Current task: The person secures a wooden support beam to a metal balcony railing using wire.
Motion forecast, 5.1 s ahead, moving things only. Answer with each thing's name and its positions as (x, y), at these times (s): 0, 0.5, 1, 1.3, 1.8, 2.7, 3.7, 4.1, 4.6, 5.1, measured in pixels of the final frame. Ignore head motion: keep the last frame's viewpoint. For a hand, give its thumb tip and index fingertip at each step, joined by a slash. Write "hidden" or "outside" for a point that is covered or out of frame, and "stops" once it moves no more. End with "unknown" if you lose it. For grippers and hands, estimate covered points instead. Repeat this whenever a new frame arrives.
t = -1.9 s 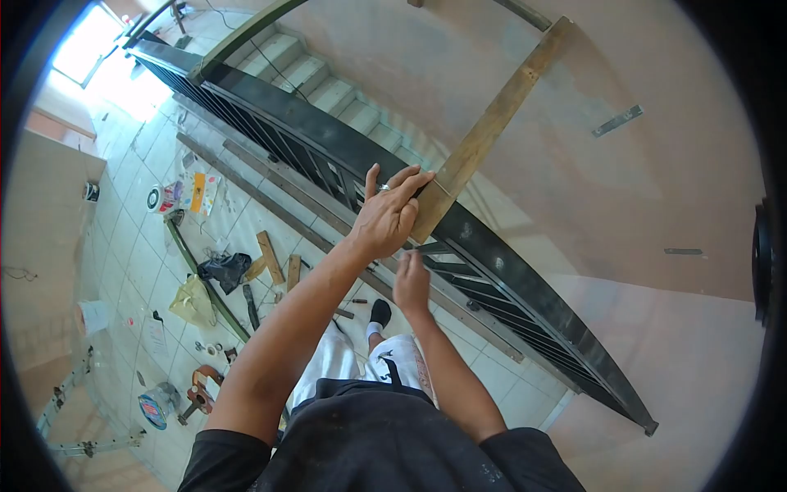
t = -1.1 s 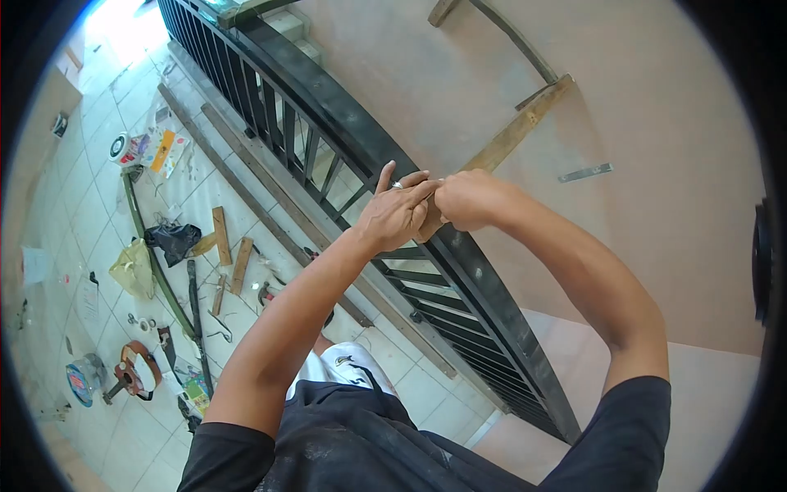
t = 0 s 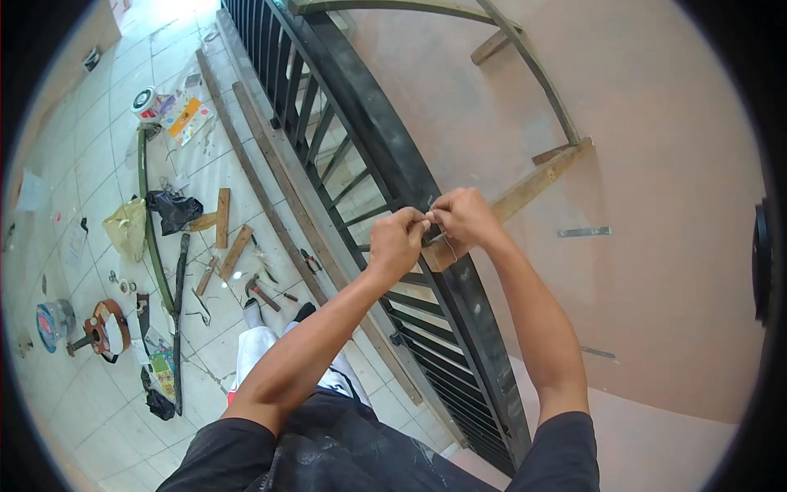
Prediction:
left hand: (426, 226)/(425, 223) (432, 228)/(433, 219) (431, 226)/(420, 222) (420, 232)/(422, 224) (417, 249)/(423, 241) (416, 253)/(416, 252) (416, 236)/(430, 234) (417, 240)/(424, 236) (427, 234)/(420, 235) (406, 231)/(424, 217)
right hand: (433, 209)/(437, 211) (430, 214)/(429, 218) (436, 226)/(431, 222) (437, 223)/(436, 228) (440, 213)/(438, 215) (438, 206)/(446, 196) (445, 197)/(447, 192) (476, 173)/(472, 168) stops

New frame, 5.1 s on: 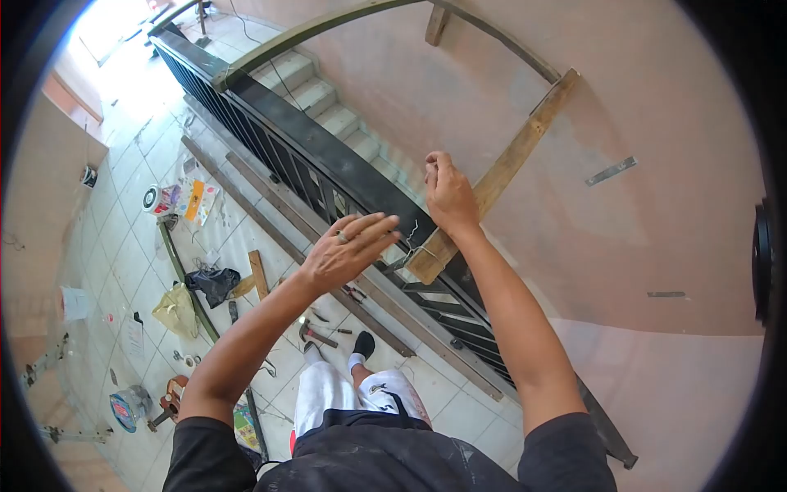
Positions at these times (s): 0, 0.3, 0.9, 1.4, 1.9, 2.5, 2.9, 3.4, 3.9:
left hand: (384, 253)/(395, 233) (396, 255)/(415, 244) (399, 266)/(400, 261) (361, 254)/(380, 230) (385, 253)/(408, 249) (399, 257)/(398, 254) (399, 235)/(399, 255) (383, 261)/(406, 238) (389, 261)/(406, 241)

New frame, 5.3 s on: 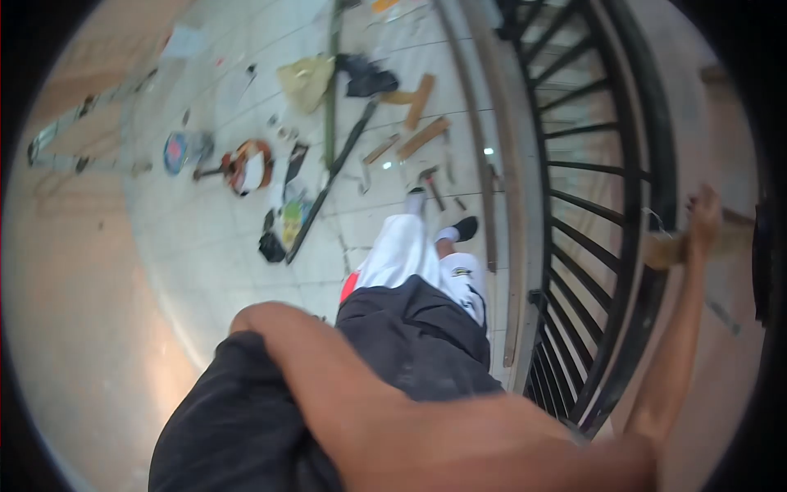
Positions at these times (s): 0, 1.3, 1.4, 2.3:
left hand: outside (309, 227)/(306, 233) (314, 231)/(311, 236) (363, 86)/(354, 80)

